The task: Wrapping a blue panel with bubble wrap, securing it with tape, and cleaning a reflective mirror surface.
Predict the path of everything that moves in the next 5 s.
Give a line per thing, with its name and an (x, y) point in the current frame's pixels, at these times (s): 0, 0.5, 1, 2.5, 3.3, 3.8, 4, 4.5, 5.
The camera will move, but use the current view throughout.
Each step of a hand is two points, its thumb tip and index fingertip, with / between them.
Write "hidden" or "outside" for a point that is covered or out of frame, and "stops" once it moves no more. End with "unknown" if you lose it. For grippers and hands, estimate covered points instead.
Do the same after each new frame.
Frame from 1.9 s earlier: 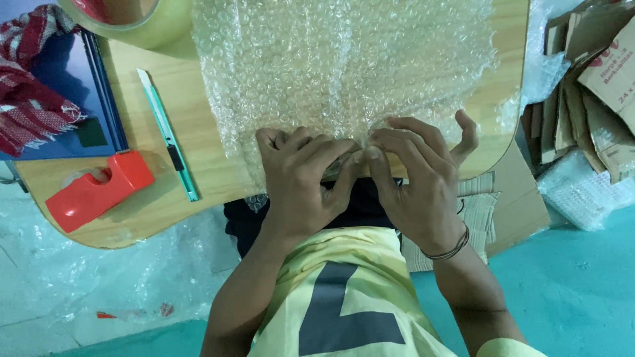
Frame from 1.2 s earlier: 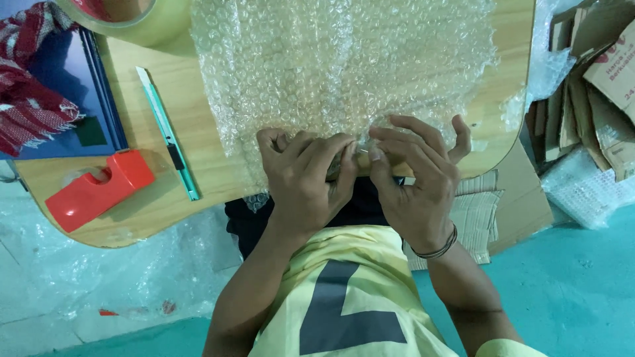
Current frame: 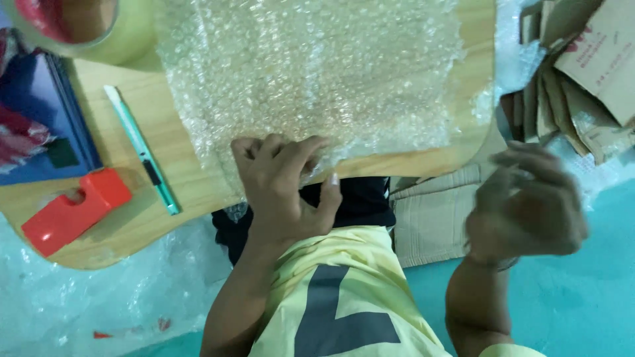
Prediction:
clear bubble wrap sheet: (310, 45) (318, 39) (319, 35) (309, 39) (309, 45) (303, 31) (307, 22) (309, 31) (308, 28)
left hand: (333, 174)/(334, 139) (338, 173)/(340, 145) (341, 175)/(345, 150) (393, 200)/(381, 165) (398, 159)/(421, 158) (395, 153)/(412, 149) (406, 150)/(418, 140) (395, 149)/(415, 133) (394, 158)/(413, 139)
right hand: (500, 164)/(511, 188) (486, 112)/(492, 112) (421, 147)/(450, 118) (424, 159)/(426, 153) (418, 151)/(420, 132) (421, 166)/(424, 131) (427, 150)/(427, 146) (424, 141)/(428, 145) (424, 142)/(430, 143)

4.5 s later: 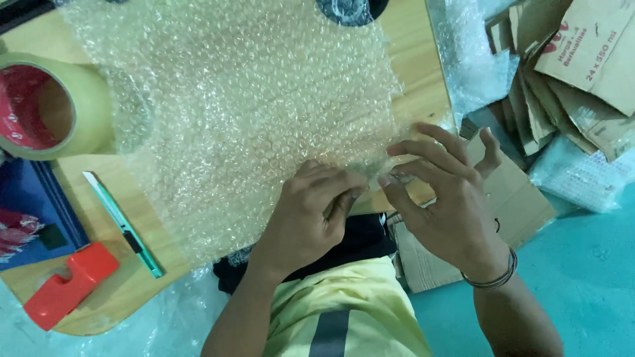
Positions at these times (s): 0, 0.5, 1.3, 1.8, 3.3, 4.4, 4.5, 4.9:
left hand: (352, 199)/(365, 185) (353, 207)/(364, 190) (358, 194)/(375, 170) (346, 200)/(366, 180) (348, 201)/(368, 186) (349, 201)/(372, 187) (346, 200)/(371, 185) (349, 194)/(363, 181)
right hand: (385, 183)/(390, 186) (386, 183)/(392, 184) (382, 185)/(392, 186) (380, 179)/(387, 177) (377, 186)/(384, 179) (385, 182)/(389, 175) (386, 184)/(390, 174) (377, 204)/(382, 173)

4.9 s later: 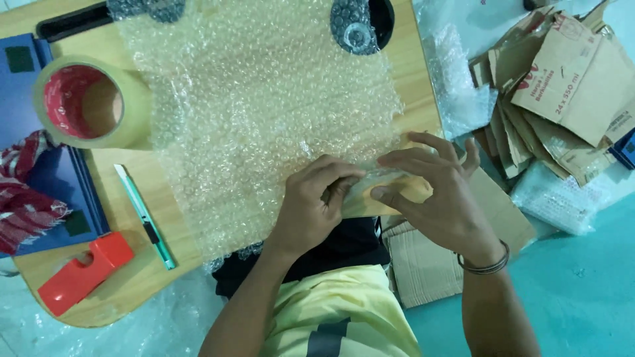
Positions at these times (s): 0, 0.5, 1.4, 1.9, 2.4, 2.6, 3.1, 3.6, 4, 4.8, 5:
left hand: (350, 187)/(362, 174) (353, 188)/(371, 165) (347, 190)/(361, 168) (354, 188)/(360, 180) (339, 198)/(361, 183) (339, 197)/(361, 181) (353, 191)/(367, 171) (352, 180)/(367, 159) (358, 181)/(370, 152) (353, 170)/(360, 177) (352, 170)/(362, 179)
right hand: (373, 198)/(377, 172) (378, 187)/(376, 174) (373, 188)/(373, 179) (374, 183)/(373, 177) (379, 180)/(377, 177) (382, 177)/(377, 176) (377, 180)/(374, 177) (378, 173)/(375, 177) (373, 173)/(374, 175) (370, 162)/(376, 173) (368, 161)/(378, 179)

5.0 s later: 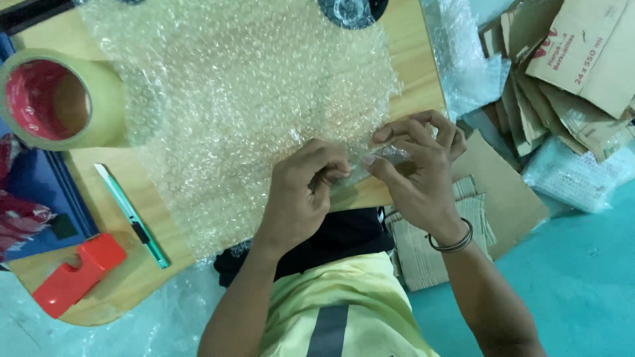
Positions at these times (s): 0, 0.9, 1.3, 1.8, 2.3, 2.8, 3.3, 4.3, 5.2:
left hand: (343, 161)/(354, 173) (296, 166)/(296, 156) (351, 174)/(363, 151) (354, 176)/(361, 163) (348, 170)/(356, 153) (340, 173)/(366, 154) (332, 171)/(356, 159) (345, 168)/(358, 162) (345, 162)/(352, 158)
right hand: (362, 150)/(374, 170) (363, 149)/(367, 159) (377, 161)/(367, 160) (375, 161)/(369, 155) (375, 164)/(368, 166) (374, 162)/(368, 173) (378, 164)/(375, 176) (378, 158)/(371, 175) (377, 151)/(375, 171)

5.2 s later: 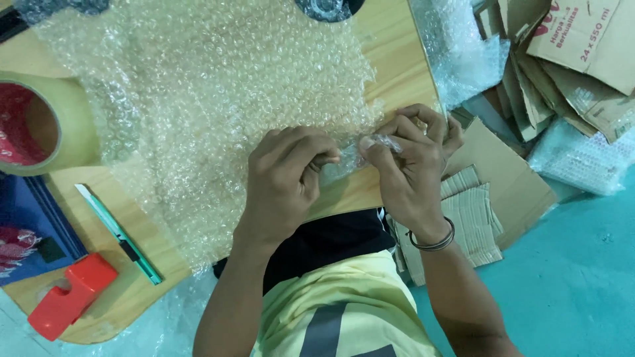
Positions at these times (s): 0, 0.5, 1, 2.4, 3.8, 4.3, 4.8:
clear bubble wrap sheet: (223, 95) (218, 96) (221, 94) (226, 96) (246, 81) (241, 74) (213, 92)
left hand: (328, 156)/(334, 152) (323, 153)/(332, 155) (341, 158)/(353, 145) (277, 142)/(275, 132) (444, 79)/(446, 78) (405, 196)/(424, 171) (209, 267)/(180, 245)
right hand: (363, 143)/(362, 163) (347, 169)/(348, 164) (359, 157)/(349, 149) (359, 163)/(358, 157) (378, 178)/(381, 166) (381, 177)/(407, 141) (367, 183)/(361, 162)

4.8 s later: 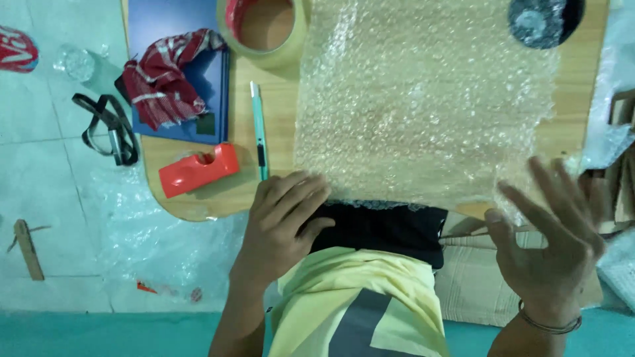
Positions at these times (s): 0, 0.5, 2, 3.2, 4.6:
left hand: (334, 219)/(329, 189) (308, 203)/(315, 173) (342, 207)/(346, 195) (383, 218)/(377, 193) (398, 228)/(395, 204)
right hand: (494, 211)/(502, 191) (340, 206)/(346, 187) (400, 208)/(400, 200) (409, 207)/(408, 199) (409, 218)/(414, 202)

